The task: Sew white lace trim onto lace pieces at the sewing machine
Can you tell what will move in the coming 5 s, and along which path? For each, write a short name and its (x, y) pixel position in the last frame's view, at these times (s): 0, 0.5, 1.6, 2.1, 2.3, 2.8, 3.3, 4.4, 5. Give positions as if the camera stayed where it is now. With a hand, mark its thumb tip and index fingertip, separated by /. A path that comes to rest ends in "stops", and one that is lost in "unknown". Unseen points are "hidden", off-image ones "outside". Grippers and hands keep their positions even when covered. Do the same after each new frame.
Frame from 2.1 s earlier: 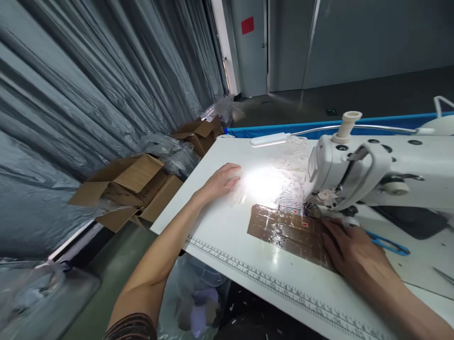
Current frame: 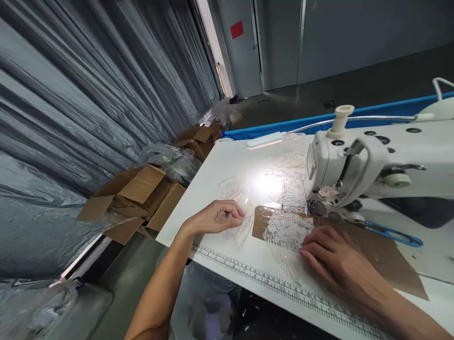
white lace piece: (287, 233) (293, 235) (287, 229) (298, 237) (299, 229) (275, 217) (285, 223) (287, 224) (290, 226)
white lace piece: (241, 225) hidden (236, 217) stops
left hand: (241, 218)/(237, 223) (285, 216)/(279, 217) (300, 188)/(300, 188) (302, 239)/(312, 233) (302, 245)/(309, 222) (308, 235)/(319, 231) (305, 233)/(305, 236) (303, 231)/(306, 233) (303, 230)/(303, 222)
right hand: (305, 256)/(302, 258) (329, 229)/(326, 239) (315, 230)/(315, 233) (315, 235)/(323, 239) (319, 232)/(322, 233) (316, 240)/(311, 240) (326, 228)/(314, 217) (329, 238)/(310, 224) (322, 245)/(307, 235)

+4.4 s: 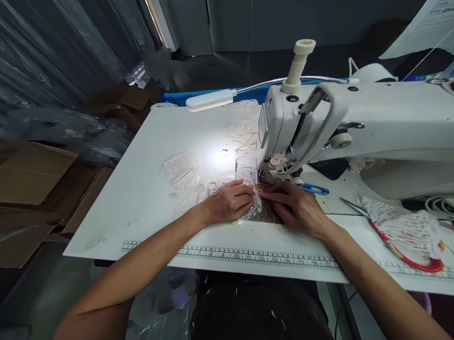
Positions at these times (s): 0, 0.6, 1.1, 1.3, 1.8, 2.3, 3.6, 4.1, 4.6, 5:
white lace piece: (240, 199) (242, 201) (244, 201) (244, 201) (244, 186) (245, 186) (244, 183) (246, 181) (246, 173) (248, 173)
left hand: (254, 203)/(257, 204) (254, 202)/(253, 194) (254, 204)/(256, 192) (256, 202)/(255, 191) (253, 193)/(259, 186) (253, 191)/(259, 185) (254, 192)/(257, 184) (256, 185)/(256, 180) (254, 179)/(252, 173) (256, 188)/(259, 187)
right hand: (274, 204)/(259, 195) (269, 211)/(257, 205) (269, 211)/(257, 205) (268, 210)/(255, 204) (268, 205)/(256, 198) (269, 204)/(256, 196) (270, 205)/(256, 196) (269, 198)/(257, 188) (279, 193)/(270, 180) (280, 194)/(271, 185)

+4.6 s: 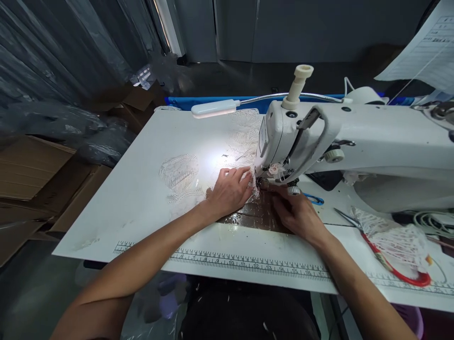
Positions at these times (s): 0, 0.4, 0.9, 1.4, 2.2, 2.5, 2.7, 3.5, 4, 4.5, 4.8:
white lace piece: (245, 179) (247, 180) (249, 178) (248, 181) (247, 179) (247, 176) (248, 172) (246, 169) (246, 170) (247, 171) (247, 191)
blue thread snips: (309, 198) (309, 198) (309, 198) (309, 198) (309, 197) (308, 200) (292, 216) (261, 186) (259, 186) (260, 189) (273, 191)
left hand: (253, 186)/(251, 180) (254, 194)/(257, 193) (257, 191)/(255, 194) (254, 197)/(252, 199) (246, 197)/(248, 204) (250, 198)/(261, 198) (258, 192)/(257, 188) (254, 190)/(251, 178) (255, 190)/(252, 176) (255, 194)/(255, 177) (251, 187)/(250, 184)
right hand: (276, 201)/(268, 187) (277, 201)/(269, 192) (277, 201)/(269, 192) (279, 199)/(271, 198) (296, 196)/(292, 189) (303, 204)/(302, 208) (282, 219)/(284, 216) (260, 189)/(264, 189) (259, 189)/(264, 190) (258, 194)/(261, 193) (289, 199)/(288, 199)

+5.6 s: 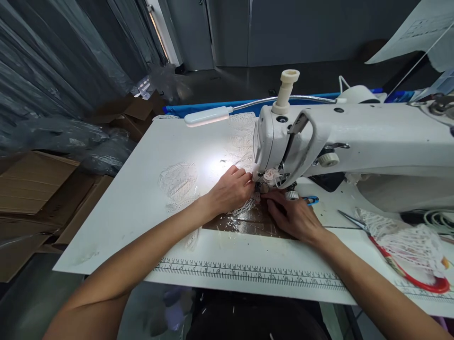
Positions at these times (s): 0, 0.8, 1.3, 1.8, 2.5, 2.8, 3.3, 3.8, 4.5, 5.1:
white lace piece: (245, 196) (246, 194) (248, 193) (248, 192) (247, 188) (246, 185) (244, 180) (243, 176) (243, 174) (243, 171)
left hand: (254, 187)/(249, 192) (252, 200)/(256, 200) (253, 198)/(254, 200) (255, 198)/(252, 199) (253, 204)/(253, 204) (251, 205)/(254, 204) (252, 210)/(252, 205) (251, 207)/(252, 199) (254, 208)/(252, 193) (248, 191)/(251, 190)
right hand: (270, 203)/(263, 198) (280, 198)/(272, 193) (279, 200)/(273, 204) (278, 202)/(268, 201) (273, 204)/(260, 193) (274, 206)/(260, 192) (268, 210)/(256, 199) (268, 208)/(257, 197) unknown

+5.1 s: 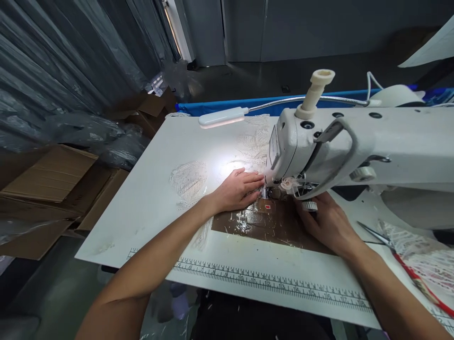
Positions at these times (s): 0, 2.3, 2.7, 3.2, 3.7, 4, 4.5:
white lace piece: (195, 213) (252, 276) (254, 251) (263, 235) (263, 236) (266, 237) (247, 219)
left hand: (259, 195)/(261, 194) (262, 262)/(268, 262) (253, 228)/(259, 224) (269, 219)/(273, 215) (272, 220)/(269, 218) (266, 221)/(263, 221) (264, 196)/(258, 188)
right hand: (299, 206)/(295, 201) (319, 308)/(309, 263) (267, 250)/(254, 225) (290, 208)/(281, 200) (276, 231)/(269, 223) (277, 231)/(273, 232) (267, 219)/(275, 209)

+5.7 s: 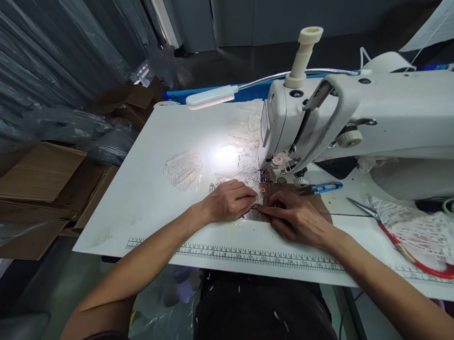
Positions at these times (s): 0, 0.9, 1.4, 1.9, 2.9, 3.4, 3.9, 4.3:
white lace piece: (240, 195) (241, 195) (241, 196) (245, 196) (247, 197) (248, 191) (247, 186) (247, 185)
left hand: (255, 204)/(254, 204) (255, 205)/(255, 205) (256, 206)/(256, 206) (257, 207)/(256, 194) (259, 207)/(259, 188) (258, 194)/(259, 184) stops
right hand: (274, 219)/(258, 212) (277, 214)/(259, 205) (274, 214)/(256, 205) (275, 214)/(257, 206) (274, 213)/(258, 206) (274, 211)/(258, 202) (274, 208)/(258, 197) (274, 208)/(256, 195)

